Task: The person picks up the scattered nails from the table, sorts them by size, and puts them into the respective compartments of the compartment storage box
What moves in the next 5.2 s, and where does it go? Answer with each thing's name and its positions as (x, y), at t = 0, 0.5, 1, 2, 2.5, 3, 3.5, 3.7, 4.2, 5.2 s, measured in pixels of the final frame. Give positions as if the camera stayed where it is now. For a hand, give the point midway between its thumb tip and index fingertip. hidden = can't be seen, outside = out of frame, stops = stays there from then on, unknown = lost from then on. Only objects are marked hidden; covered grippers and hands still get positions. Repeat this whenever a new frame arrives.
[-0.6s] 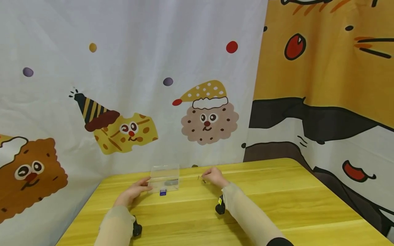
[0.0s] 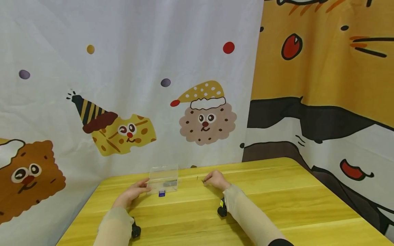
small metal nail: (203, 181) (203, 181) (203, 180) (203, 180) (203, 176) (198, 171) (190, 171) (186, 172) (176, 177) (169, 183)
right hand: (204, 184) (204, 184) (205, 183) (205, 183) (205, 177) (198, 172) (192, 172) (187, 173) (177, 177) (171, 186)

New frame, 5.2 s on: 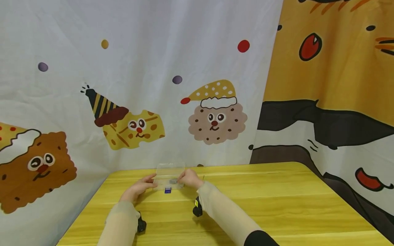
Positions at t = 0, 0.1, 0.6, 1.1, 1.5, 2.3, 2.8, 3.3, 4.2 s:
small metal nail: (208, 182) (208, 182) (208, 182) (208, 182) (208, 182) (209, 183) (209, 183) (210, 176) (203, 169)
right hand: (178, 184) (178, 184) (188, 177) (207, 175) (210, 181) (210, 184) (210, 183) (212, 176) (204, 169)

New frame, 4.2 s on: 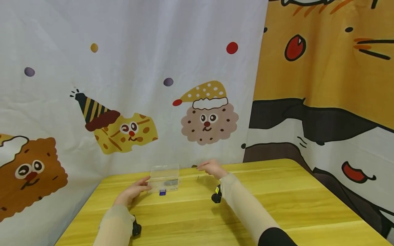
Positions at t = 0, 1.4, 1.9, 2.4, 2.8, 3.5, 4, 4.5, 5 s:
small metal nail: (197, 169) (177, 180) (174, 181) (173, 182) hidden hidden hidden hidden hidden
right hand: (198, 169) (178, 182) (175, 183) (174, 185) (175, 184) (190, 174) (199, 172) (201, 175) (200, 178)

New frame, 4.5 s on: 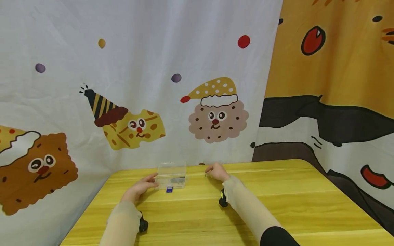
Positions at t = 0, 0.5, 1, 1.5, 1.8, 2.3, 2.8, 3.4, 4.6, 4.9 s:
small metal nail: (205, 176) (205, 176) (205, 176) (205, 177) (205, 176) (203, 175) (200, 172) (195, 170) (185, 173) (184, 174)
right hand: (208, 174) (207, 176) (207, 177) (207, 178) (206, 178) (204, 177) (202, 171) (196, 170) (186, 173) (184, 174)

